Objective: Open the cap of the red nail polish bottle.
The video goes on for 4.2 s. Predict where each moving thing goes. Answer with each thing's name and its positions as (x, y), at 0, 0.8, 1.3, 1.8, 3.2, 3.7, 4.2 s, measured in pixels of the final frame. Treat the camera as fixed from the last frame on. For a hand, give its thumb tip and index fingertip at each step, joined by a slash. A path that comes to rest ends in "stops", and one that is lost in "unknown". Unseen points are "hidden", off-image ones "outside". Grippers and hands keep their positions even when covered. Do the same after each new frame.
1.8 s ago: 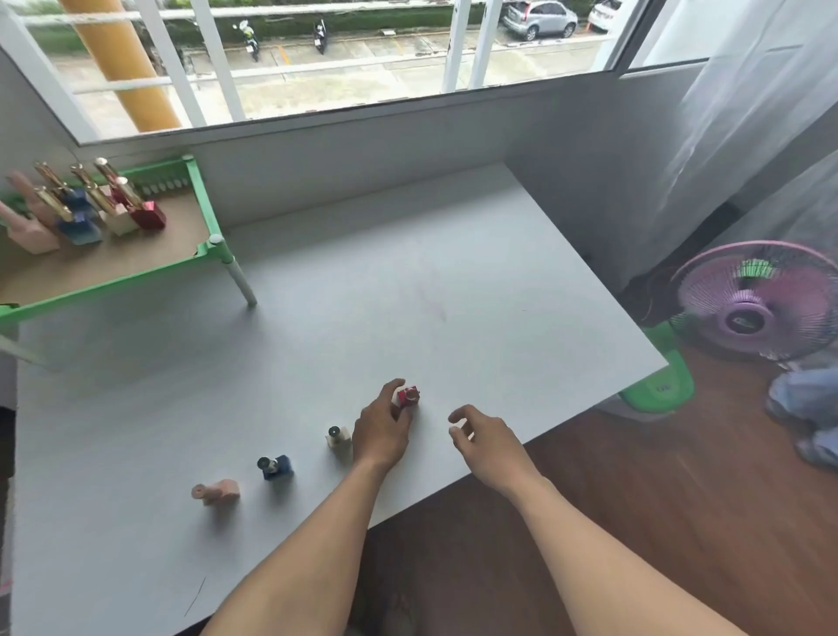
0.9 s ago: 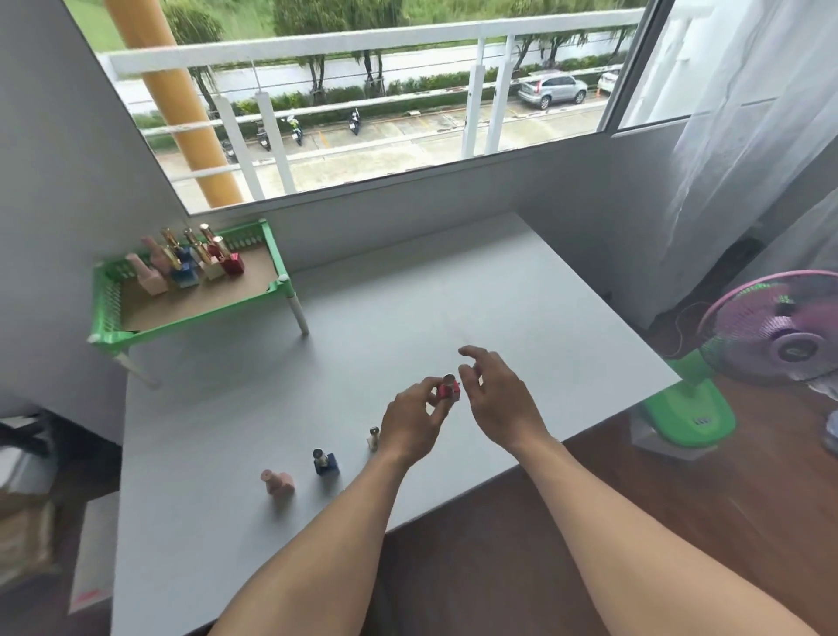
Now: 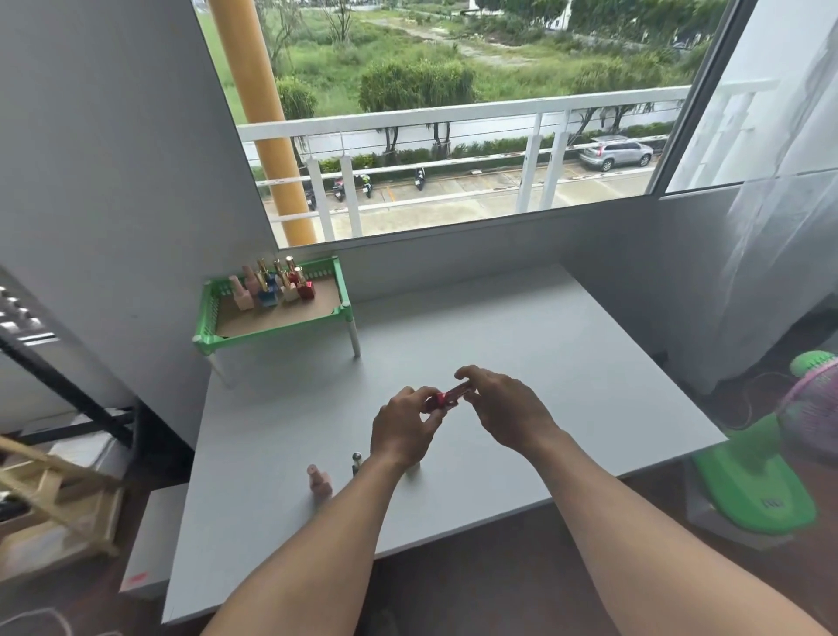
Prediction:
red nail polish bottle: (445, 399) (472, 408) (474, 411) (472, 409) (476, 415) (482, 435) (468, 451)
left hand: (446, 405)/(444, 398) (475, 413)/(471, 406) (477, 411)/(474, 408) (476, 410)/(471, 405) (479, 416)/(474, 413) (479, 445)/(471, 425) (464, 474)/(459, 445)
right hand: (471, 389)/(460, 375) (486, 390)/(495, 392) (491, 387)/(498, 391) (483, 387)/(495, 391) (488, 395)/(497, 398) (490, 414)/(493, 416) (471, 434)/(475, 433)

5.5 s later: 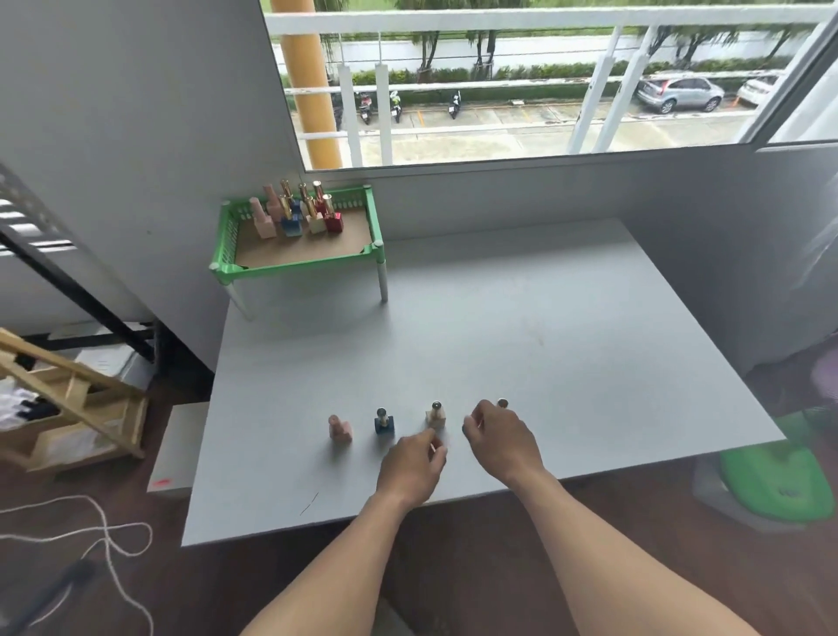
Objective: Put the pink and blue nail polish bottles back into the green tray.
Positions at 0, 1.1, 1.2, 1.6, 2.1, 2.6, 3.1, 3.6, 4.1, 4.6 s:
pink nail polish bottle: (339, 430) (339, 430) (336, 430) (335, 414) (293, 313) (258, 234) (255, 228) (256, 229) (258, 225) (268, 221)
blue nail polish bottle: (384, 422) (384, 422) (384, 422) (374, 409) (338, 302) (303, 228) (293, 230) (290, 232) (288, 226) (287, 223)
left hand: (443, 444)/(441, 452) (346, 441)/(341, 419) (343, 432)/(342, 427) (339, 417)/(338, 418) (300, 321)/(295, 324) (266, 242)/(257, 248) (261, 240)/(256, 240) (261, 244)/(252, 234) (262, 237)/(250, 225) (270, 233)/(267, 227)
right hand: (470, 416)/(475, 429) (388, 440)/(388, 413) (387, 434)/(383, 417) (378, 414)/(375, 414) (341, 308)/(343, 305) (305, 235)/(307, 226) (295, 236)/(300, 234) (297, 238)/(298, 236) (295, 234)/(295, 236) (294, 230)/(298, 237)

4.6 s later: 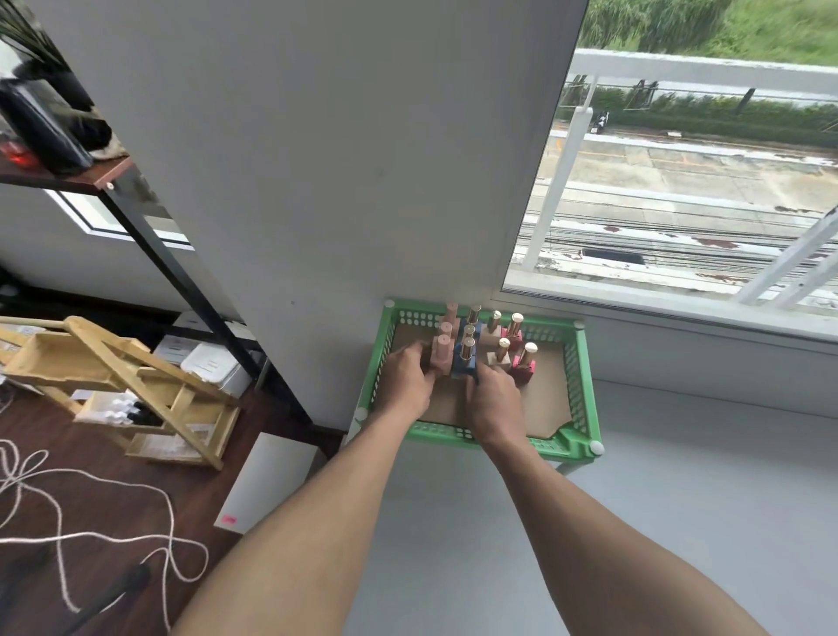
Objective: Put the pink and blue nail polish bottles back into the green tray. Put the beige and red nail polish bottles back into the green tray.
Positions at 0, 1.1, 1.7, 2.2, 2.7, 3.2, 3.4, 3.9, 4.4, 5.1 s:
red nail polish bottle: outside outside outside outside outside outside outside outside outside (594, 484)
beige nail polish bottle: outside outside outside outside outside outside outside outside outside (524, 474)
left hand: (439, 366)/(435, 353) (441, 360)/(439, 351) (450, 382)/(449, 386) (657, 542)/(652, 542) outside outside outside outside outside (532, 492)/(518, 489)
right hand: (472, 375)/(471, 377) (484, 371)/(477, 373) (520, 402)/(516, 425) (722, 549)/(700, 550) outside outside outside outside outside (591, 504)/(591, 494)

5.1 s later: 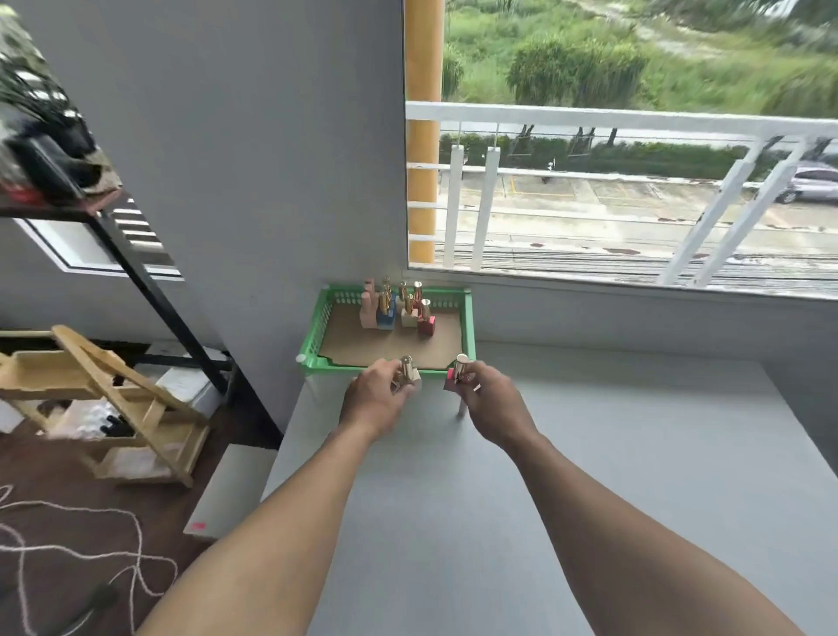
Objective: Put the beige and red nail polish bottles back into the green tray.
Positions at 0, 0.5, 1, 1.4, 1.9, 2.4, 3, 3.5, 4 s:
red nail polish bottle: (456, 372) (433, 334) (429, 336) (430, 331) (428, 325) (424, 321) (422, 316) stops
beige nail polish bottle: (410, 372) (402, 334) (402, 333) (403, 327) (406, 322) (406, 319) (403, 315) stops
left hand: (416, 384)/(407, 384) (405, 344)/(395, 345) (405, 343)/(397, 341) (404, 339)/(392, 333) (406, 331)/(394, 337) (401, 328)/(395, 338) stops
right hand: (451, 382)/(454, 379) (431, 343)/(427, 342) (433, 342)/(430, 342) (434, 340)/(433, 339) (430, 330)/(432, 336) (426, 327)/(426, 332) stops

